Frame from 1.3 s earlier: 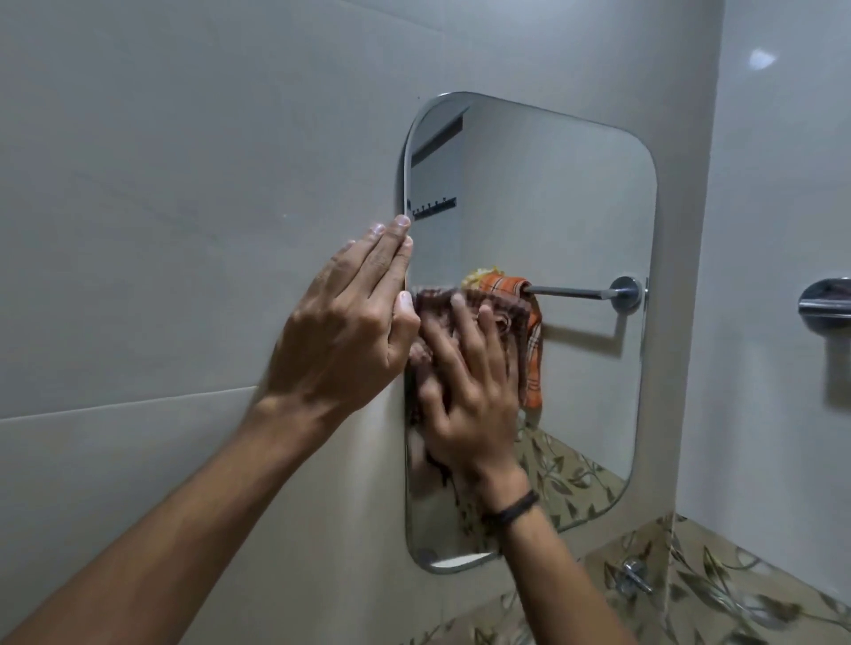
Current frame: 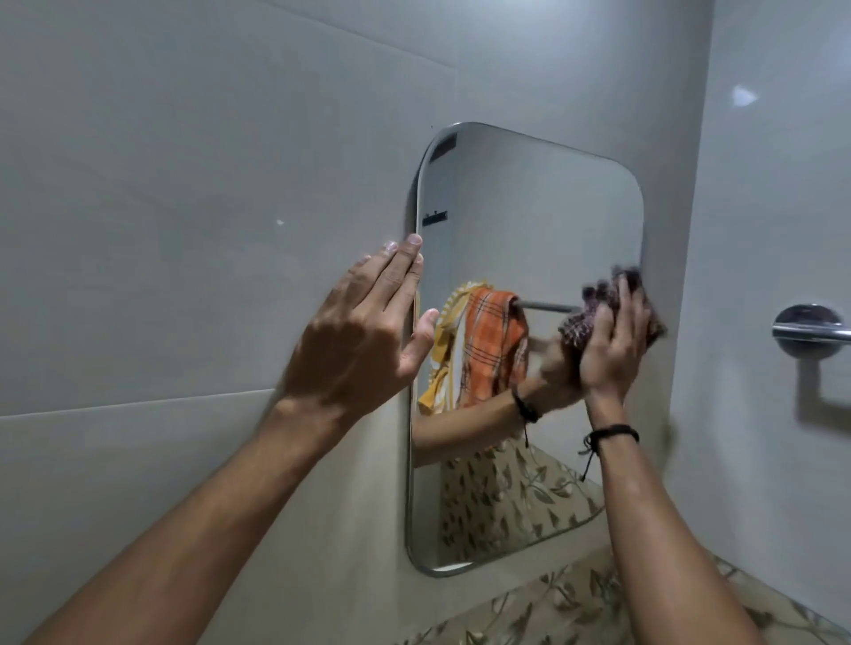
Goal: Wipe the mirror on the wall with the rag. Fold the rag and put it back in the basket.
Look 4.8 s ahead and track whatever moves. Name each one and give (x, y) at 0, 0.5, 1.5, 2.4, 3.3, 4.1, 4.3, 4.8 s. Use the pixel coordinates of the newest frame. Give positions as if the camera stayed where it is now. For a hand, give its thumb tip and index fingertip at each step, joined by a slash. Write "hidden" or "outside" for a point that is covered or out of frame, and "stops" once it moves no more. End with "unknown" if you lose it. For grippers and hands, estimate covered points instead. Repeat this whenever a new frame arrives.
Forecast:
maroon checkered rag: (605, 317) (639, 571) outside hidden hidden hidden hidden hidden
left hand: (422, 305)/(408, 250) (426, 321)/(409, 258) outside outside unknown
right hand: (605, 308)/(620, 284) (673, 563)/(667, 549) outside unknown

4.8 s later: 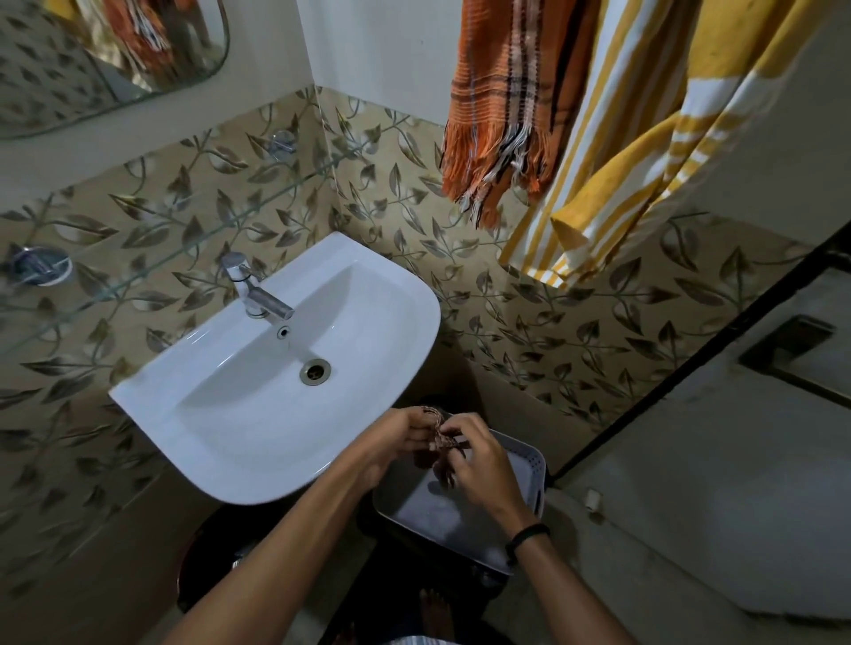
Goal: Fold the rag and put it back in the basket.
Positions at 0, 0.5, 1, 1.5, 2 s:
maroon checkered rag: (437, 443) (456, 441) (429, 470) (444, 487) (442, 477)
left hand: (430, 423)/(446, 427) (436, 424)/(438, 415) (412, 438)/(408, 424) (418, 491)/(430, 461) (424, 459)/(425, 453)
right hand: (457, 452)/(443, 433) (471, 408)/(469, 386) (460, 459)/(463, 449) (462, 470)/(464, 454) (467, 471)/(458, 456)

